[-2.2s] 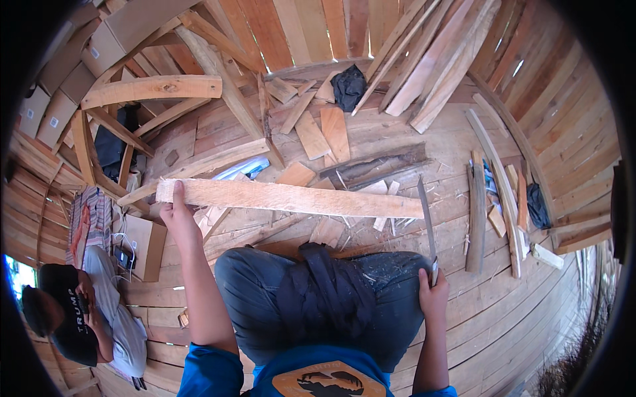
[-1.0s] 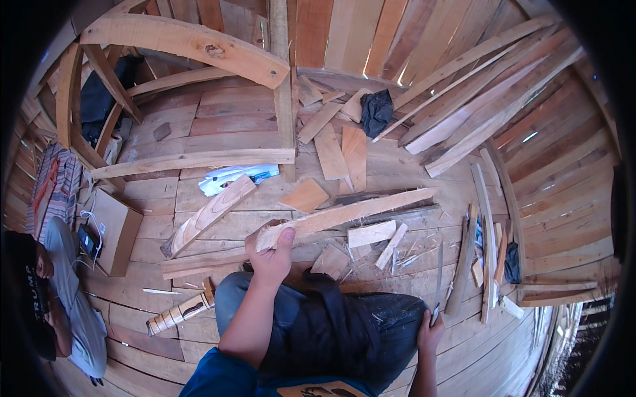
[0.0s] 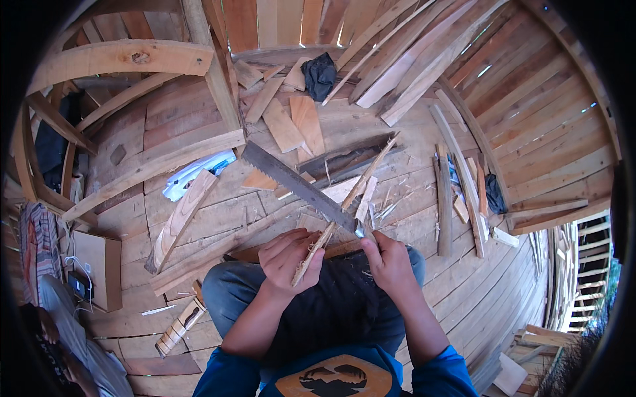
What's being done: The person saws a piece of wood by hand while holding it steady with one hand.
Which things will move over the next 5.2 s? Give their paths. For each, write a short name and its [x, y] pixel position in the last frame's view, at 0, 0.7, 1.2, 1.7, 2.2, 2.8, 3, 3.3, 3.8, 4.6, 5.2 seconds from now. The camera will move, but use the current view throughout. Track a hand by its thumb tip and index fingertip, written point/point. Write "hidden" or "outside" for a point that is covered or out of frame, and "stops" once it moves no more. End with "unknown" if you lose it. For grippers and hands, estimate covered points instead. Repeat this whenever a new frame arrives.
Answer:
hand saw with long wooden handle: [333, 211] [329, 214] [336, 211] [345, 231] [352, 305] [389, 331] [388, 334] [389, 330] [424, 309] [433, 284] [420, 298]
pale rough-edged wooden slat: [346, 203] [344, 205] [353, 209] [365, 229] [414, 298] [437, 336] [433, 342] [435, 343] [451, 347] [454, 323] [436, 331]
left hand: [321, 243]/[314, 237] [313, 242]/[306, 240] [330, 247]/[322, 243] [338, 277]/[329, 266] [356, 371]/[323, 337] [399, 391]/[381, 383] [400, 388]/[391, 379] [399, 385]/[395, 379] [427, 371]/[422, 372] [424, 349]/[414, 347] [411, 359]/[394, 359]
right hand: [358, 241]/[370, 253] [348, 245]/[365, 255] [360, 239]/[380, 241] [368, 266]/[380, 270] [388, 330]/[394, 318] [415, 361]/[418, 354] [413, 361]/[417, 357] [408, 355]/[422, 348] [437, 344]/[437, 344] [441, 317]/[450, 318] [439, 328]/[422, 339]

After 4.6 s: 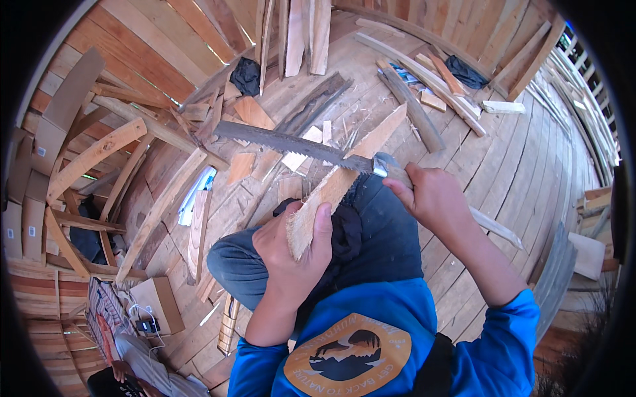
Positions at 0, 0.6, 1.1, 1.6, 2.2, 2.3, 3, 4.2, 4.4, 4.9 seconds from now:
hand saw with long wooden handle: [353, 162] [317, 175] [325, 164] [313, 181] [322, 187] [328, 183] [334, 131] [314, 164] [303, 162] [322, 158]
pale rough-edged wooden slat: [346, 174] [303, 181] [306, 184] [303, 188] [305, 189] [310, 186] [306, 139] [258, 140] [267, 138] [295, 137]
left hand: [321, 214]/[306, 215] [276, 218]/[261, 223] [275, 221]/[260, 226] [264, 220]/[258, 226] [285, 232]/[274, 234] [289, 231]/[277, 233] [292, 155]/[282, 149] [219, 201]/[220, 198] [239, 211]/[237, 210] [286, 215]/[279, 212]
right hand: [384, 189]/[415, 191] [354, 192]/[375, 221] [358, 184]/[379, 230] [350, 205]/[374, 217] [357, 203]/[389, 212] [358, 204]/[390, 211] [366, 150]/[404, 154] [330, 178]/[342, 196] [323, 175]/[338, 187] [345, 174]/[369, 184]

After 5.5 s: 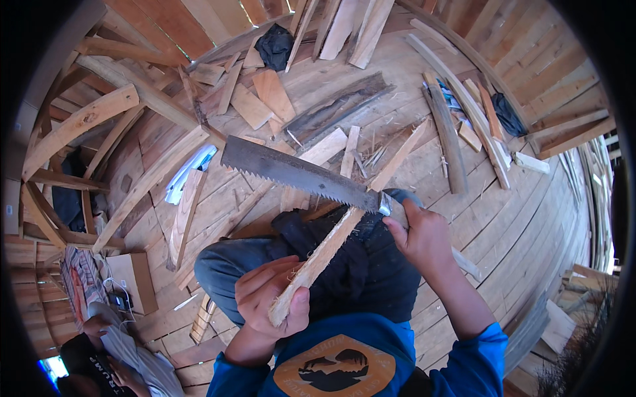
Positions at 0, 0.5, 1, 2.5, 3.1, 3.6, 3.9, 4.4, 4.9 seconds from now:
hand saw with long wooden handle: [356, 196] [316, 176] [399, 181] [401, 176] [407, 176] [408, 176] [407, 177] [411, 174] [497, 216]
pale rough-edged wooden slat: [356, 213] [311, 183] [291, 172] [292, 123] stops
left hand: [307, 285]/[297, 272] [226, 238]/[225, 228] [177, 222]/[184, 220] [237, 176]/[239, 175] [524, 331]/[542, 340] [532, 321]/[546, 331] [521, 320]/[542, 329] [528, 280]/[546, 288] [506, 193]/[531, 210]
right hand: [382, 220]/[406, 218] [345, 197]/[369, 214] [407, 201]/[405, 230] [411, 199]/[406, 228] [416, 196]/[409, 226] [416, 195]/[409, 226] [416, 195]/[409, 226] [423, 190]/[417, 219] [504, 187]/[508, 191]

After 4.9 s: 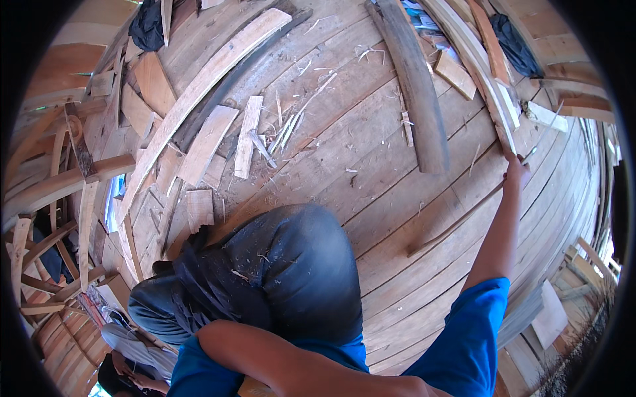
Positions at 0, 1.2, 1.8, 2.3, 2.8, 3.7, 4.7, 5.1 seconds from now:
hand saw with long wooden handle: [497, 189] [515, 161] [519, 153] [516, 138] [518, 159] [541, 367] outside [331, 319]
reddish-brown tapered wooden slat: [481, 77] [477, 68] [471, 55] [469, 50] [469, 57] outside [152, 276] [162, 262]
left hand: outside [222, 285]/[219, 286] [229, 270]/[221, 274] [234, 267]/[225, 271] [232, 272]/[223, 277] [419, 308]/[433, 283] [215, 288]/[225, 268] [203, 289]/[208, 273]
right hand: [510, 151]/[515, 155] [508, 149]/[505, 158] [512, 142]/[508, 148] [509, 134]/[502, 142] [505, 150]/[498, 149] [509, 336]/[505, 344] [376, 388]/[384, 381] [298, 329]/[317, 338]

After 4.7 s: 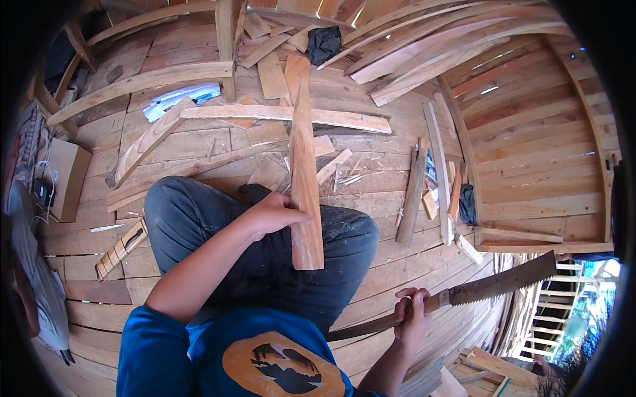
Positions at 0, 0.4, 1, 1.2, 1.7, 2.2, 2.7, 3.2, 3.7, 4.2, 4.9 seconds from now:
hand saw with long wooden handle: [457, 295] [405, 246] [346, 230] [298, 225] [275, 228] [273, 224] [264, 237] [315, 225] [325, 223] [330, 218] [334, 214]
reddish-brown tapered wooden slat: [303, 174] [271, 176] [311, 200] [306, 202] [287, 213] [285, 218] [282, 225] [306, 219] [339, 217] [346, 215] [331, 204]
left hand: [312, 220]/[306, 218] [271, 222]/[270, 217] [263, 245]/[257, 225] [255, 247]/[251, 224] [242, 255]/[239, 231] [237, 265]/[234, 242] [240, 267]/[235, 241] [269, 255]/[257, 220] [309, 263]/[295, 228] [316, 266]/[304, 229] [296, 255]/[279, 215]
right hand: [419, 293]/[414, 301] [368, 263]/[373, 274] [339, 244]/[338, 250] [310, 245]/[313, 251] [294, 244]/[303, 258] [288, 244]/[296, 263] [289, 252]/[299, 270] [322, 243]/[315, 263] [340, 244]/[330, 270] [343, 241]/[333, 262] [337, 234]/[329, 256]

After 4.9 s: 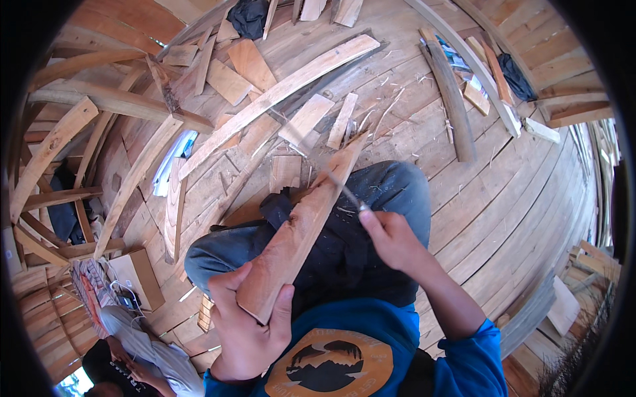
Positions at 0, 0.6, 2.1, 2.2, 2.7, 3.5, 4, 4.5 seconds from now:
hand saw with long wooden handle: [348, 194] [362, 197] [309, 234] [332, 201] [360, 207] [355, 214] [351, 206] [366, 187]
reddish-brown tapered wooden slat: [310, 213] [314, 216] [313, 215] [310, 222] [302, 216] [303, 219] [296, 227] [300, 232]
left hand: [293, 294]/[248, 273] [305, 299]/[260, 276] [294, 296]/[255, 282] [294, 297]/[257, 284] [284, 291]/[243, 276] [286, 293]/[249, 281] [285, 285]/[246, 270] [272, 299]/[257, 276]
right hand: [357, 220]/[368, 239] [370, 213]/[381, 236] [339, 243]/[359, 256] [355, 220]/[371, 240] [370, 230]/[380, 247] [372, 228]/[379, 256] [365, 232]/[366, 238] [373, 222]/[374, 228]

